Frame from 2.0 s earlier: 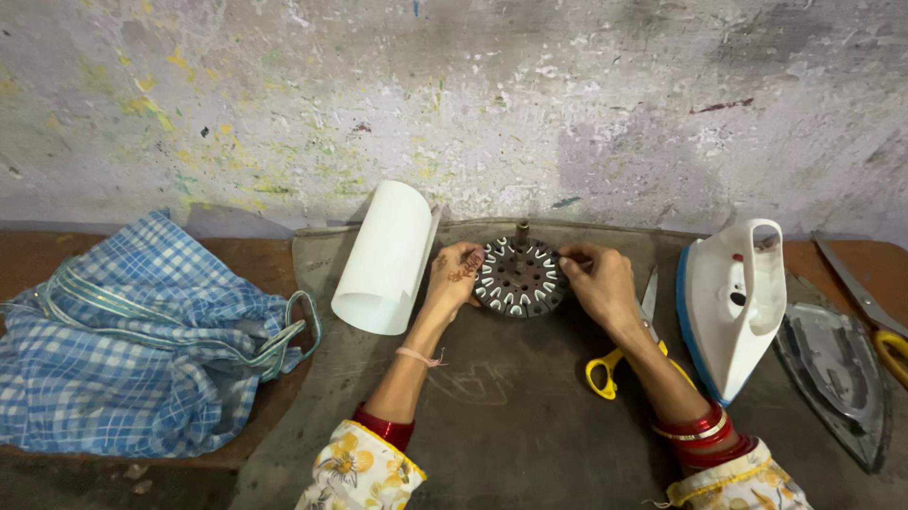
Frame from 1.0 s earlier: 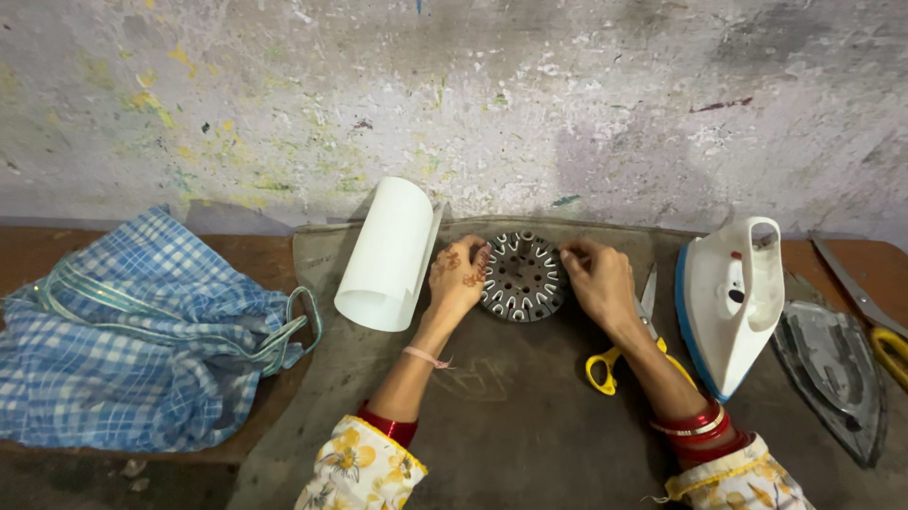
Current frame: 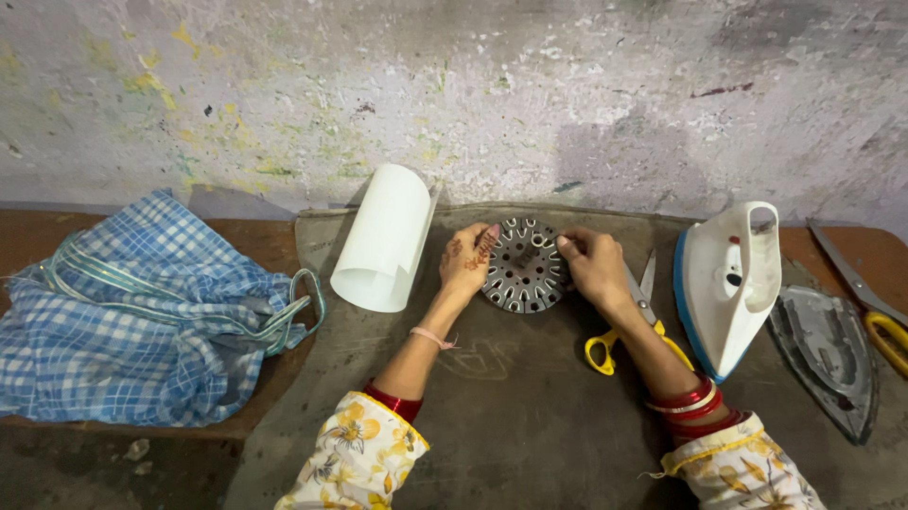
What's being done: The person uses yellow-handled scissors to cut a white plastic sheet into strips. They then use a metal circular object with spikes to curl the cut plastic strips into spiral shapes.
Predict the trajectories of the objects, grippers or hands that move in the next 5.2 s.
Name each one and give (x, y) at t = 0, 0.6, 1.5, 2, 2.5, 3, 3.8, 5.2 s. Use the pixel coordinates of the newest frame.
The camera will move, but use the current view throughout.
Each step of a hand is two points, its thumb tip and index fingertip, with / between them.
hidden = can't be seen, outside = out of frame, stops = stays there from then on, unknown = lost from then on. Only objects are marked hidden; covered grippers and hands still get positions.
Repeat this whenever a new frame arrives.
round slotted metal stator: (522, 265) (497, 260) (469, 255) stops
white plastic sheet: (384, 238) (384, 238) (391, 234) (411, 224) (403, 182) (401, 175) (403, 148) (438, 139)
yellow-handled scissors: (641, 312) (641, 312) (641, 312) (641, 312) (641, 312) (641, 312) (592, 281) (616, 231)
left hand: (498, 224)/(491, 230) (481, 218)/(471, 223) (401, 210)/(345, 176) (396, 217)/(357, 203) (383, 200)/(364, 186) (374, 201)/(353, 187) (391, 181)/(364, 166) (408, 176)/(387, 164)
right hand: (562, 240)/(564, 236) (551, 251)/(545, 235) (607, 230)/(612, 225) (583, 257)/(594, 249) (604, 254)/(608, 246) (623, 325)/(672, 329) (599, 327)/(613, 295) (598, 289)/(597, 271)

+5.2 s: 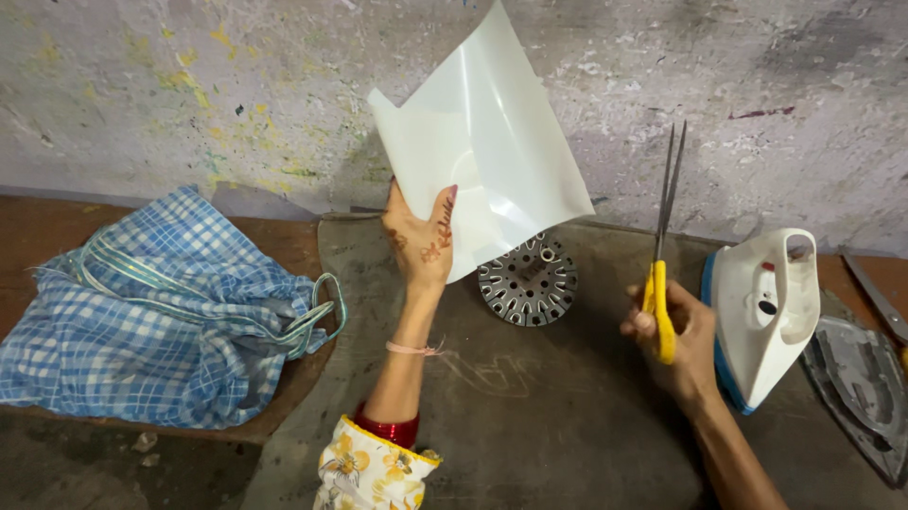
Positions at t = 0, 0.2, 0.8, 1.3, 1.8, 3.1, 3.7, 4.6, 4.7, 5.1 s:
white plastic sheet: (480, 149) (466, 146) (535, 207) (562, 229) (580, 235) (629, 191) (591, 188) (544, 172) (570, 162) (494, 160)
yellow-handled scissors: (660, 255) (629, 268) (675, 237) (685, 237) (690, 236) (709, 219) (682, 203) (625, 177) (628, 178) (633, 173)
left hand: (450, 185)/(429, 172) (437, 182)/(420, 170) (500, 217)/(489, 194) (526, 237)/(507, 205) (541, 247)/(516, 198) (586, 303)/(631, 325) (558, 261)/(571, 237) (548, 278)/(538, 241) (535, 269)/(532, 243) (464, 221)/(467, 216)
right hand: (637, 313)/(633, 294) (602, 338)/(609, 295) (602, 285)/(620, 267) (636, 282)/(637, 273) (632, 285)/(637, 277) (643, 257)/(658, 254) (616, 245)/(634, 243) (586, 222)/(587, 211) (586, 224)/(585, 208) (605, 212)/(600, 215)

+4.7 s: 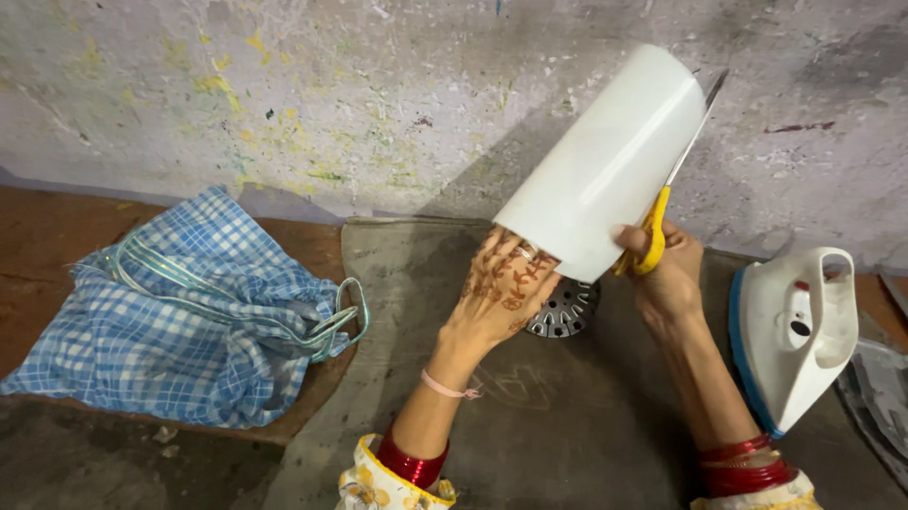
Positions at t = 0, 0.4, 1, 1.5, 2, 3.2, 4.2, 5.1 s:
white plastic sheet: (603, 167) (525, 164) (483, 280) (527, 271) (548, 256) (512, 276) (532, 283) (441, 184)
yellow-handled scissors: (667, 186) (673, 180) (643, 189) (637, 201) (648, 201) (616, 214) (681, 197) (559, 343)
left hand: (563, 277)/(561, 249) (492, 226)/(496, 220) (472, 189)/(477, 180) (509, 206)/(497, 179) (611, 384)/(596, 408) (526, 334)/(518, 321) (528, 342)/(530, 344) (481, 244)/(488, 237)
right hand: (618, 231)/(617, 214) (638, 219)/(632, 222) (615, 251)/(605, 231) (586, 268)/(603, 247) (588, 256)/(607, 242) (567, 273)/(580, 252) (610, 238)/(632, 221) (557, 416)/(556, 392)

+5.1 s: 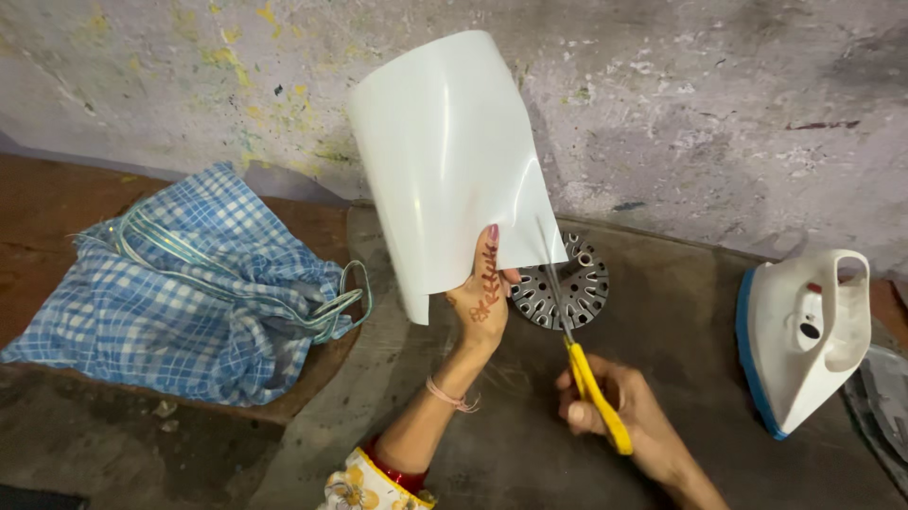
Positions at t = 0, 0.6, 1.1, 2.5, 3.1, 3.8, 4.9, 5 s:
white plastic sheet: (454, 170) (482, 180) (492, 180) (499, 184) (496, 189) (500, 193) (512, 195) (515, 195)
left hand: (493, 234)/(500, 226) (506, 243)/(515, 242) (514, 246)/(521, 240) (521, 249)/(526, 246) (525, 261)/(527, 250) (538, 266)/(538, 259) (541, 274)/(542, 263) (542, 275)/(543, 263)
right hand: (566, 411)/(563, 386) (567, 399)/(551, 378) (577, 400)/(552, 383) (578, 407)/(562, 396) (588, 411)/(565, 396) (594, 405)/(561, 390) (596, 402)/(569, 390) (602, 401)/(565, 388)

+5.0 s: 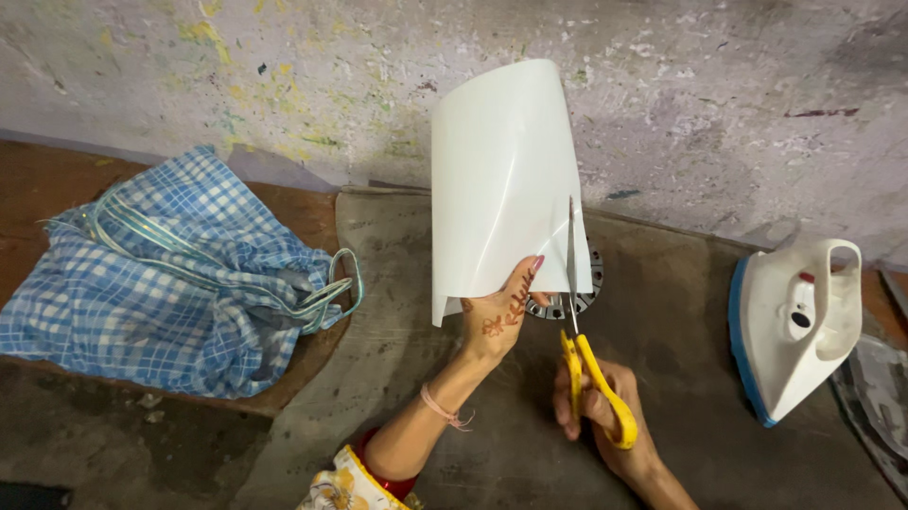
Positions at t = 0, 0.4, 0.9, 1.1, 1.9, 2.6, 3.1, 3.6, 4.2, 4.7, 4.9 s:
white plastic sheet: (508, 184) (512, 188) (514, 193) (513, 196) (518, 205) (519, 209) (523, 210) (521, 210) (527, 218) stops
yellow-handled scissors: (576, 327) (579, 326) (577, 323) (578, 323) (579, 322) (580, 322) (582, 321) (585, 322) (591, 319) stops
left hand: (536, 267)/(537, 255) (539, 273)/(542, 260) (541, 274)/(544, 262) (540, 278)/(542, 266) (544, 277)/(548, 271) (547, 280)/(550, 277) (549, 284)/(552, 278) (552, 283)/(556, 278) (558, 288)/(563, 285) (563, 294)/(566, 291) (563, 294)/(566, 291)
right hand: (599, 399)/(559, 383) (601, 392)/(565, 387) (595, 392)/(563, 382) (598, 396)/(558, 383) (599, 391)/(559, 381) (601, 392)/(558, 377) (598, 389)/(559, 376) (594, 385)/(565, 377) (610, 386)/(571, 378) (620, 384)/(574, 382) (615, 386)/(569, 367)

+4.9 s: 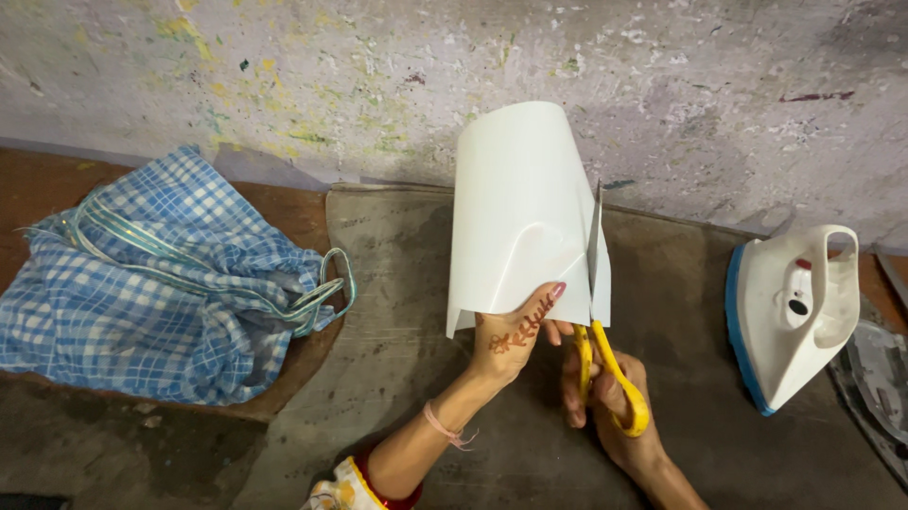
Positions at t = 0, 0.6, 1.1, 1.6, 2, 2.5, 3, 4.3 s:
white plastic sheet: (525, 217) (534, 223) (538, 225) (541, 230) (542, 232) (525, 242) (521, 254) (510, 230)
yellow-handled scissors: (593, 313) (597, 314) (602, 314) (603, 312) (603, 313) (580, 319) (563, 332) (564, 301)
left hand: (559, 289)/(562, 286) (563, 294)/(567, 293) (567, 298)/(573, 295) (568, 305)/(573, 301) (569, 306)/(573, 302) (525, 331)/(530, 329) (533, 219)/(463, 98) (524, 178)/(537, 123)
right hand: (614, 382)/(567, 363) (613, 376)/(570, 367) (613, 376)/(575, 372) (625, 379)/(593, 389) (617, 369)/(573, 364) (580, 399)/(561, 383) (569, 419)/(551, 388) (568, 368)/(549, 354)

